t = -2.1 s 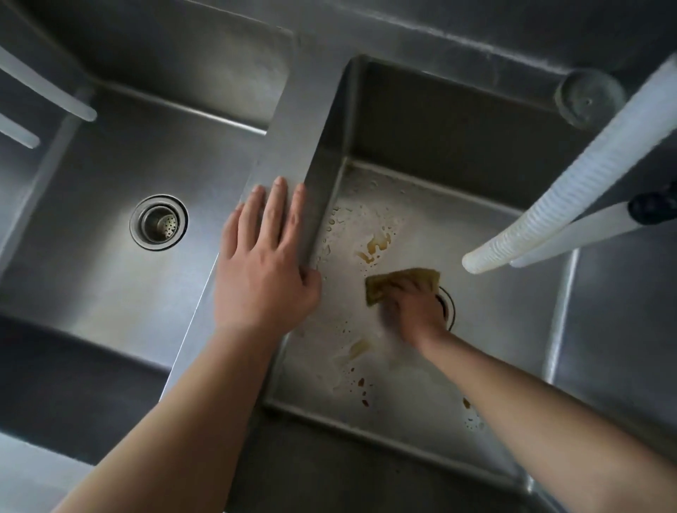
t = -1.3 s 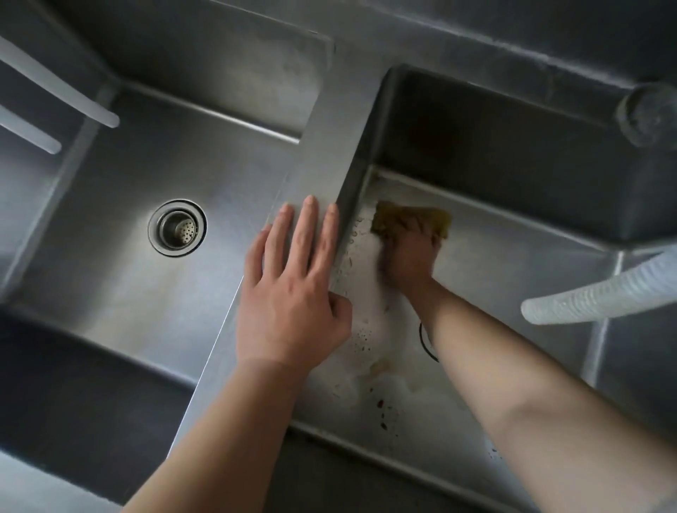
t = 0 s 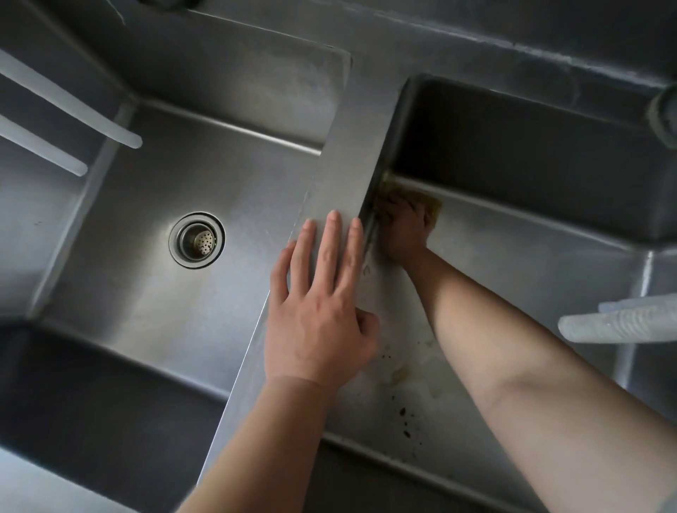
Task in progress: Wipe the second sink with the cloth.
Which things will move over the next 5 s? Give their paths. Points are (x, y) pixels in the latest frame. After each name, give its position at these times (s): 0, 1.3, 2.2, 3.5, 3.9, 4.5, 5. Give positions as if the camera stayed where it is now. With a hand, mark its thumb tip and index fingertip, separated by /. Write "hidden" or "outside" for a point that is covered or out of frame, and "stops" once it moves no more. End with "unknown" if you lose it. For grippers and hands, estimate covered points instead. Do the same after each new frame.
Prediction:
yellow cleaning cloth: (413, 201) (361, 326) (432, 384) outside (437, 396) (422, 318) (499, 265)
left hand: (356, 312)/(347, 222) outside/(235, 467) outside/(233, 470) outside (435, 385)/(432, 357) (433, 337)/(433, 307) (491, 281)/(496, 265)
right hand: (383, 213)/(376, 201) (360, 338)/(347, 332) (458, 409)/(440, 402) outside outside outside outside

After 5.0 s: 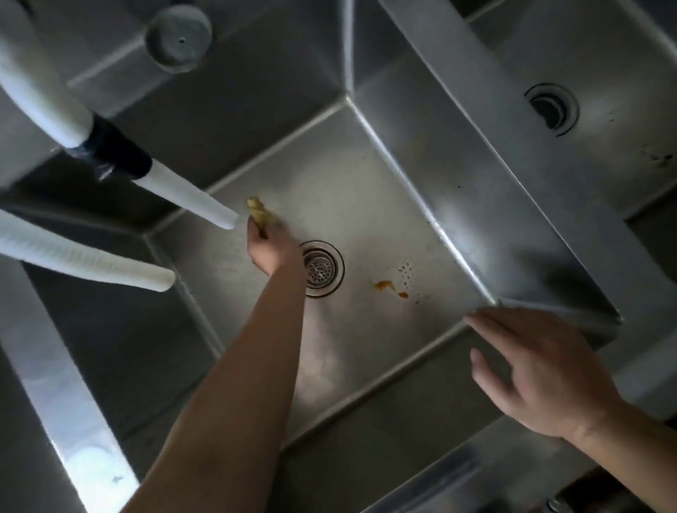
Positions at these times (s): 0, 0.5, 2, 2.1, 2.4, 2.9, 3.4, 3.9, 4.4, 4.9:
yellow cleaning cloth: (262, 215) (346, 132) (415, 324) (388, 341) (361, 323) (368, 241) (413, 337) (337, 366) (281, 422) (288, 372)
left hand: (268, 230)/(264, 216) (364, 125)/(352, 107) (413, 346)/(439, 344) (380, 359)/(405, 361) (353, 315)/(361, 304) (377, 266)/(386, 237) (392, 336)/(412, 324) (329, 366)/(326, 336) (271, 422)/(268, 400) (299, 384)/(287, 386)
right hand: (475, 346)/(473, 318) (477, 350)/(471, 310) (484, 350)/(541, 300) (488, 348)/(541, 302) (490, 350)/(540, 305) (491, 350)/(541, 301) (483, 352)/(533, 303) (455, 397)/(453, 350) (439, 280)/(416, 237) (457, 215)/(426, 185)

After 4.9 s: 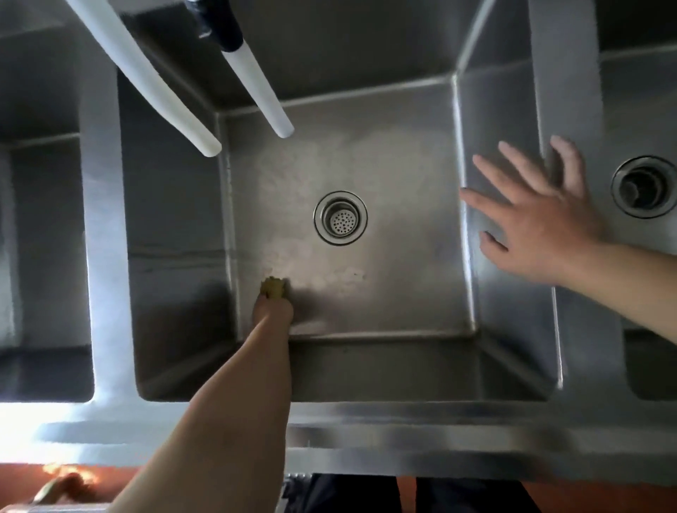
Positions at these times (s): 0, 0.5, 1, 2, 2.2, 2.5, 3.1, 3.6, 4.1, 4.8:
yellow cleaning cloth: (274, 288) (302, 285) (300, 209) (340, 279) (347, 286) (343, 306) (347, 299) (358, 311) (348, 293) (314, 317)
left hand: (277, 300)/(267, 298) (324, 259)/(302, 258) (352, 225)/(349, 225) (306, 269)/(332, 253) (298, 265)/(342, 266) (327, 317)/(334, 245) (334, 311)/(332, 285) (277, 327)/(273, 297) (267, 373)/(259, 344) (183, 373)/(125, 354)
right hand: (479, 230)/(470, 191) (484, 216)/(477, 176) (485, 222)/(479, 175) (358, 290)/(343, 271) (362, 272)/(343, 263) (347, 288)/(343, 270) (339, 325)/(348, 259) (365, 317)/(363, 310) (360, 294)/(349, 288) (317, 313)/(319, 306)

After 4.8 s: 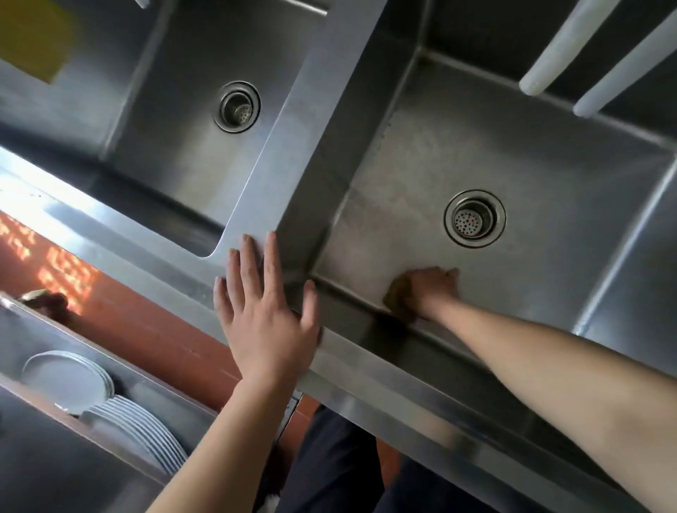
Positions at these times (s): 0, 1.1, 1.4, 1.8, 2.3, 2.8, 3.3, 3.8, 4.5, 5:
yellow cleaning cloth: (400, 295) (452, 199) (428, 196) (374, 174) (489, 229) (513, 241) (475, 246) (479, 241) (475, 244) (480, 238)
left hand: (307, 284)/(265, 235) (297, 294)/(264, 239) (298, 294)/(266, 239) (297, 292)/(265, 239) (300, 294)/(268, 238) (356, 293)/(357, 255) (465, 255)/(477, 234) (467, 237)/(461, 241) (463, 233)/(465, 237) (474, 226)/(484, 227)
right hand: (407, 294)/(408, 288) (459, 194)/(469, 202) (425, 194)/(433, 191) (380, 159)/(393, 167) (479, 230)/(497, 231) (511, 248)/(514, 240) (484, 259)/(476, 237) (488, 242)/(486, 241) (500, 237)/(491, 233) (499, 241)/(484, 228)

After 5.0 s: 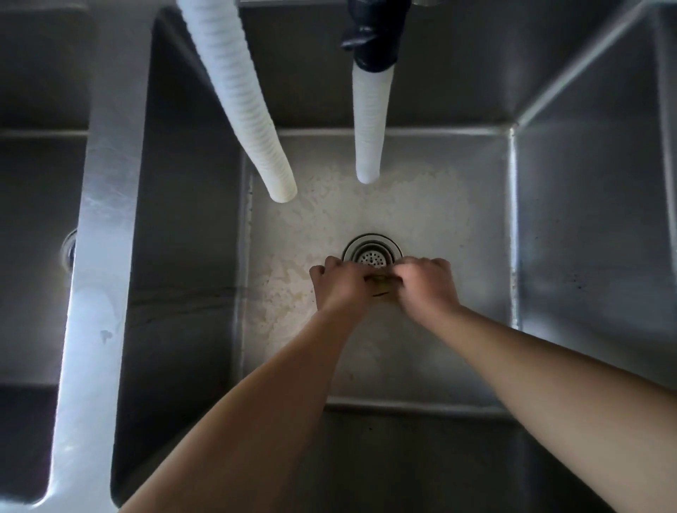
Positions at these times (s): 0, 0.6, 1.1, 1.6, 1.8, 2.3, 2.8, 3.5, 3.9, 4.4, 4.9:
yellow cleaning cloth: (382, 285) (371, 317) (343, 331) (335, 259) (324, 152) (272, 162) (261, 284) (345, 370) (461, 271) (368, 280) (430, 174)
left hand: (370, 277)/(381, 271) (353, 314)/(347, 302) (314, 317)/(311, 314) (148, 229)/(139, 180) (168, 217)/(127, 153) (141, 217)/(127, 157) (137, 223)/(128, 159) (182, 428)/(138, 372) (222, 454)/(180, 403) (218, 454)/(186, 412) (217, 449)/(191, 412)
right hand: (400, 281)/(382, 272) (379, 314)/(378, 311) (345, 356)/(335, 316) (342, 261)/(325, 256) (339, 179)/(334, 166) (256, 187)/(248, 171) (263, 304)/(248, 293) (360, 378)/(351, 377) (480, 289)/(467, 271) (365, 286)/(369, 274) (432, 194)/(432, 186)

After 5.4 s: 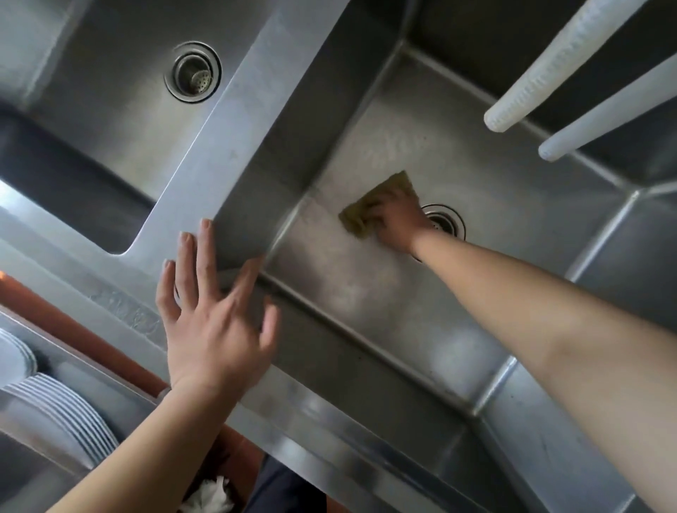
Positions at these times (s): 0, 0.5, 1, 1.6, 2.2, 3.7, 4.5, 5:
yellow cleaning cloth: (373, 203) (428, 150) (372, 244) (470, 284) (424, 305) (474, 368) (606, 161) (584, 219)
left hand: (270, 299)/(253, 265) (269, 299)/(254, 264) (269, 301)/(254, 266) (273, 307)/(265, 255) (426, 299)/(432, 288) (470, 397)/(466, 405) (596, 171)/(596, 159) (590, 238)/(608, 228)
right hand: (377, 227)/(362, 220) (444, 162)/(433, 151) (375, 263)/(362, 258) (486, 281)/(496, 257) (527, 378)/(522, 348) (565, 471)/(671, 486) outside outside

